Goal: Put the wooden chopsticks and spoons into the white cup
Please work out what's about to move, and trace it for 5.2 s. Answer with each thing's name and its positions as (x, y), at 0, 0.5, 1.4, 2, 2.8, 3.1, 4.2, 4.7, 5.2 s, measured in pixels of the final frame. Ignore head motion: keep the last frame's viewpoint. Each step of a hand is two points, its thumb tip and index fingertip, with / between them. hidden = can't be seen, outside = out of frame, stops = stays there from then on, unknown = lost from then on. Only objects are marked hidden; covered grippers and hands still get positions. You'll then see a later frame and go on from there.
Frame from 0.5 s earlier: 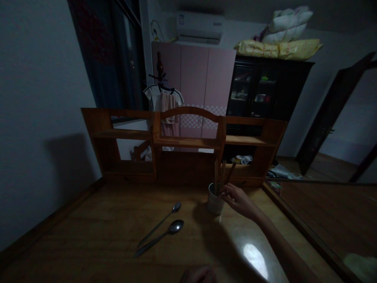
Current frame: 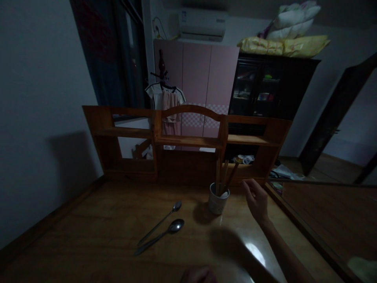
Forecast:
large metal spoon: (163, 234) (163, 234) (163, 234) (165, 233) (169, 217) (181, 224) (211, 241) stops
right hand: (243, 184)/(241, 186) (242, 191)/(239, 192) (233, 194)/(231, 196) (234, 194)/(231, 196) (234, 195)/(231, 196) (234, 194)/(231, 196) (233, 195)/(231, 197) (251, 187)/(248, 187) (214, 237)/(211, 225)

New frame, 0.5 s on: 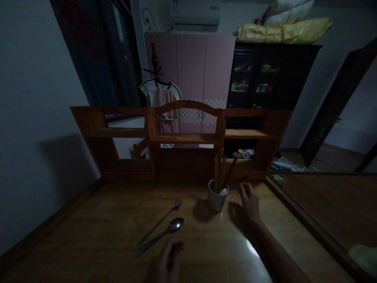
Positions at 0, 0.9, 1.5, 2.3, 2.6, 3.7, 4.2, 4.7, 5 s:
large metal spoon: (162, 233) (163, 233) (164, 232) (167, 217) (178, 223) (210, 239) (211, 243) (208, 242) (203, 245)
right hand: (242, 186)/(239, 187) (233, 190)/(230, 191) (233, 190)/(231, 192) (233, 190)/(230, 192) (233, 190)/(231, 192) (233, 191)/(231, 193) (251, 182)/(248, 183) (212, 237)/(209, 224) (206, 236)/(204, 228)

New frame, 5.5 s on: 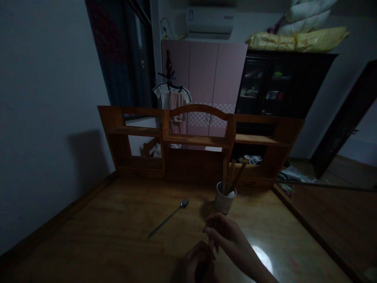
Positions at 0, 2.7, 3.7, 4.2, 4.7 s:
large metal spoon: (211, 244) (222, 189) (222, 190) (222, 189) hidden
right hand: (208, 233)/(208, 227) (216, 179)/(216, 176) (216, 179)/(214, 176) (218, 177)/(216, 169) (205, 189)/(201, 185)

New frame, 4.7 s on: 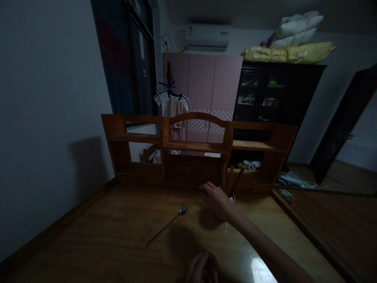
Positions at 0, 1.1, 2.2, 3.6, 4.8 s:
long thin metal spoon: (168, 224) (188, 209) (201, 215) (226, 187) hidden
right hand: (203, 195)/(199, 190) (195, 192)/(193, 193) (199, 200)/(195, 197) (233, 177)/(233, 173) (216, 194)/(212, 189)

